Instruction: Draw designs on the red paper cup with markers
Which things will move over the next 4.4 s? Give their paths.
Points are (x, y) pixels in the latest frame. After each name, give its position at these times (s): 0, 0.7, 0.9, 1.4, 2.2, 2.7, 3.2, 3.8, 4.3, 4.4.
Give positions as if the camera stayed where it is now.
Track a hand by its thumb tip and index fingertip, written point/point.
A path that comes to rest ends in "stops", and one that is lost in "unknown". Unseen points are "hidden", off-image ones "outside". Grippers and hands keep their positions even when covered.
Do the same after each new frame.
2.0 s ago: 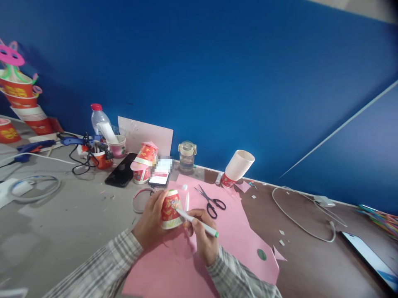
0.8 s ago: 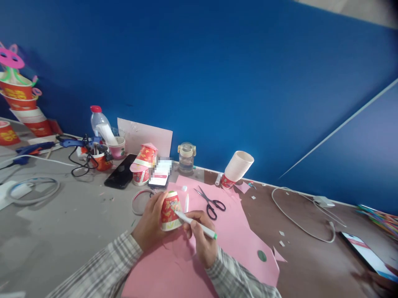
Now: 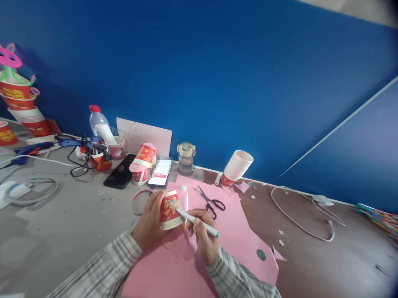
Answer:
red paper cup: (170, 210) (171, 210) (171, 210) (170, 210) (170, 208) (180, 199) (181, 198) (173, 205) stops
white marker with green end: (198, 223) (202, 216) (200, 214) (197, 216) (194, 213) (199, 207) (198, 207) (188, 214) stops
left hand: (180, 226)/(166, 191) (179, 225)/(163, 190) (178, 223)/(162, 190) (174, 220)/(158, 190) (178, 222)/(158, 190) (180, 228)/(160, 189) (173, 210)/(170, 190) (177, 218)/(174, 200) (172, 212)/(171, 191) (170, 209)/(173, 192)
right hand: (196, 217)/(189, 215) (194, 216)/(193, 204) (193, 216)/(193, 202) (190, 218)/(190, 204) (182, 219)/(189, 200) (183, 215)/(195, 194) (179, 216)/(194, 195) (172, 223)/(182, 203) (174, 224)/(185, 202) (177, 221)/(187, 203)

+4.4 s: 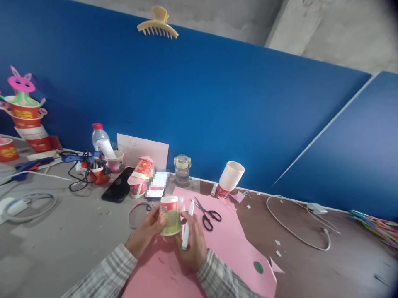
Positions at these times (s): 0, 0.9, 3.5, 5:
red paper cup: (170, 216) (168, 219) (164, 206) (164, 206)
white marker with green end: (188, 225) (185, 228) (203, 206) hidden
yellow marker cap: (186, 239) (186, 239) (186, 239) (176, 213)
left hand: (167, 220)/(170, 203) (171, 230)/(170, 210) unknown
right hand: (174, 233)/(184, 213) (180, 233)/(177, 219) (203, 211)/(196, 200) unknown

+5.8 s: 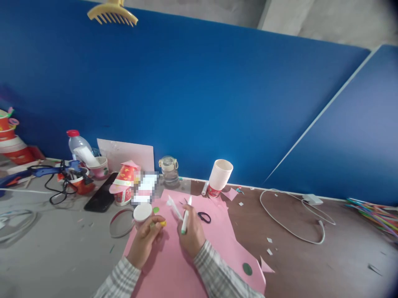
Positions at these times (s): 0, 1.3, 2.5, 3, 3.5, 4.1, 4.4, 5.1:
white marker with green end: (187, 215) (190, 216) (189, 215) (207, 212) (233, 209) (182, 210) (181, 211) (173, 213)
white marker with yellow end: (175, 209) (174, 224) (169, 248) stops
green marker cap: (153, 226) (157, 229) (161, 231) (161, 235) (165, 234) (172, 229) (171, 230) (164, 232)
left hand: (160, 223)/(162, 221) (164, 225)/(165, 226) (169, 230)/(171, 225) (171, 231)/(172, 226) (171, 235)/(173, 220) (172, 234)/(172, 240) (172, 233)/(171, 240) (164, 230)/(169, 238)

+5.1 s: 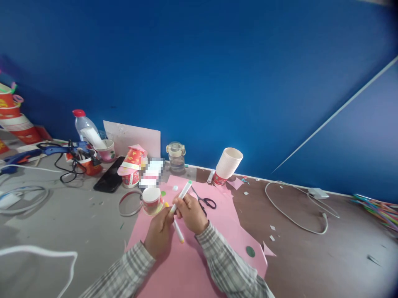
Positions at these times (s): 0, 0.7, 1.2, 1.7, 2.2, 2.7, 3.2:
red paper cup: (152, 200) (152, 200) (151, 199) (151, 201) (154, 199) (158, 210) (160, 203)
white marker with green end: (180, 197) (183, 205) (178, 210) stops
green marker cap: (171, 214) (185, 221) stops
pink paper cone: (189, 197) (189, 197) (189, 197) (189, 197) (190, 198) (156, 202) (178, 193)
left hand: (173, 211)/(177, 219) (151, 215)/(160, 203) (159, 201)/(143, 184) (163, 206)/(142, 186) (161, 206)/(145, 185) (165, 209)/(162, 195) (165, 212)/(161, 193)
right hand: (177, 199)/(175, 205) (180, 198)/(190, 206) unknown

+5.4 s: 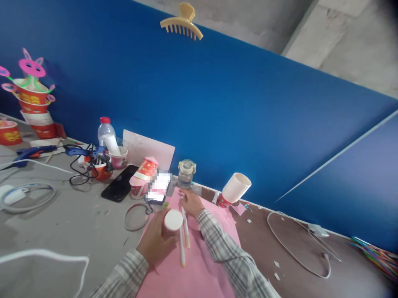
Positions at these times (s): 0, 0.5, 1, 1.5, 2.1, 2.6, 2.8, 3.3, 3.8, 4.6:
red paper cup: (172, 224) (172, 224) (173, 224) (173, 224) (172, 223) (171, 223) (171, 223) (171, 223) (168, 220) (170, 216)
small white paper piece: (182, 201) (196, 199) (187, 209) (183, 211) (181, 209) (183, 213) (183, 215) (181, 212) (178, 215) (167, 220)
right hand: (179, 194)/(178, 189) (198, 199)/(195, 192) (188, 211)/(185, 205) (186, 213)/(181, 209) (183, 210)/(178, 206) (183, 214)/(183, 212) (182, 216)/(183, 213) (181, 212)/(181, 209) (177, 217)/(179, 213) (167, 227)/(164, 219)

